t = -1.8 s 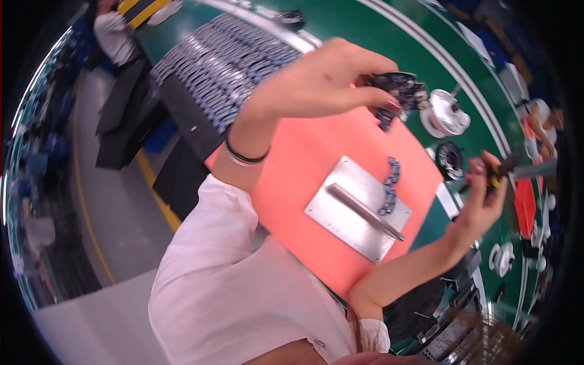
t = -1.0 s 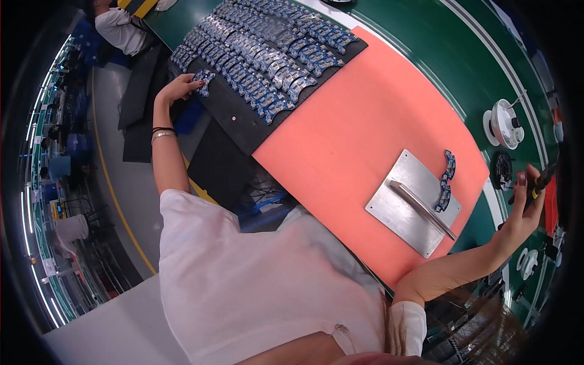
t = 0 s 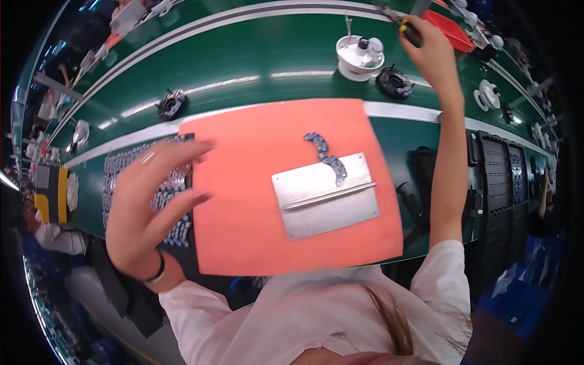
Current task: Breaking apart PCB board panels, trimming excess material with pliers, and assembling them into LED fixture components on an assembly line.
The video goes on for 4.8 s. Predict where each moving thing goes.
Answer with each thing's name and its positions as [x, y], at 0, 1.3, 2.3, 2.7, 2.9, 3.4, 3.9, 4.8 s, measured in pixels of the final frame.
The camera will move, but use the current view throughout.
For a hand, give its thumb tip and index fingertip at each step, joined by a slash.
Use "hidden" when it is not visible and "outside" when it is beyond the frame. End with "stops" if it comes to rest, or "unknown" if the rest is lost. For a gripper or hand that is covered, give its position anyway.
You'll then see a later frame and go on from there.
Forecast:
yellow and black cutting pliers: [404, 27] [392, 34] [322, 128] [274, 168] [324, 154] [355, 137] [360, 107] [369, 86]
pair of curved blue circuit boards: [327, 158] [327, 158] [327, 158] [302, 196] [325, 188] [295, 127] [305, 122] [318, 110]
left hand: [203, 188]/[208, 145] [370, 34]/[367, 36] [244, 287]/[251, 297] [229, 214]/[227, 185] [298, 163]/[298, 157] [238, 109]/[251, 110] [257, 110]/[262, 107] [308, 147]/[311, 151]
right hand: [402, 34]/[407, 17] [405, 34]/[397, 27] [327, 140]/[319, 121] [274, 192]/[258, 163] [307, 176]/[308, 140] [326, 166]/[322, 134] [336, 126]/[330, 100] [341, 106]/[340, 84]

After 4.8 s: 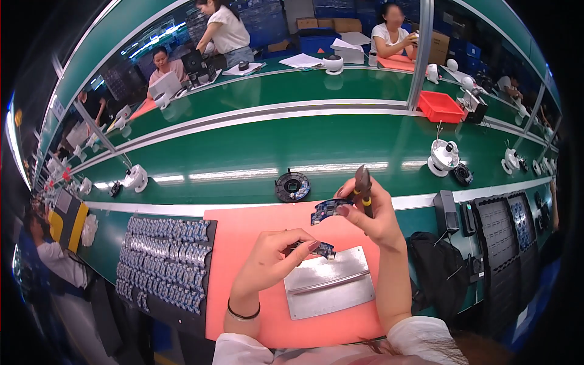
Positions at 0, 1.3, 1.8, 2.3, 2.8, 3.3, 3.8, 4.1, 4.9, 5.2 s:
yellow and black cutting pliers: [364, 192] [373, 166] [361, 167] [353, 171] [351, 171] [349, 172] stops
stack of curved blue circuit boards: [142, 300] [142, 300] [142, 300] [142, 300] [144, 296] [138, 292] stops
pair of curved blue circuit boards: [327, 212] [150, 288] [160, 305] [163, 308] [163, 309] [163, 309] [163, 309] [163, 309] [154, 302] [149, 299]
left hand: [315, 243]/[318, 246] [139, 284]/[151, 293] [151, 303]/[163, 311] [153, 305]/[157, 313] [146, 298]/[142, 297] [141, 295]/[138, 292] [139, 295]/[136, 293] [138, 295]/[135, 293] [156, 304]/[154, 303] [151, 301]/[148, 300]
right hand: [342, 210]/[341, 192] [354, 188]/[351, 168] [348, 188]/[344, 170] [342, 193]/[338, 174] stops

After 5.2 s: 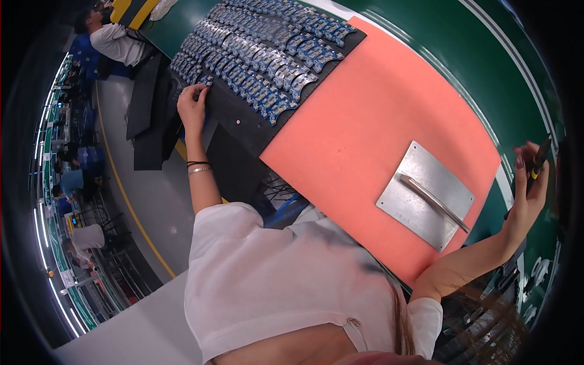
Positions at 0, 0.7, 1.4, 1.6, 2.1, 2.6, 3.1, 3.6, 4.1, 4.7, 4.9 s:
yellow and black cutting pliers: [538, 161] [538, 164] [537, 165] [539, 165] [538, 165] [538, 164] [540, 175] [537, 178] [500, 164] [523, 78] [503, 52]
left hand: [205, 88]/[202, 86] [203, 81]/[200, 79] [203, 80]/[199, 77] [196, 85]/[192, 80] [197, 88]/[192, 83] [203, 92]/[199, 91] [202, 88]/[199, 87] [195, 80]/[187, 73] [491, 38]/[501, 17] [439, 18]/[432, 16] [449, 15]/[445, 15]
right hand: [523, 161]/[529, 143] [524, 161]/[529, 143] [523, 162]/[528, 144] [523, 163]/[528, 145] [523, 160]/[529, 143] [523, 160]/[530, 142] [525, 170]/[533, 151] [530, 168]/[543, 150] [500, 179]/[507, 166] [528, 94]/[532, 79] [512, 64]/[511, 49]

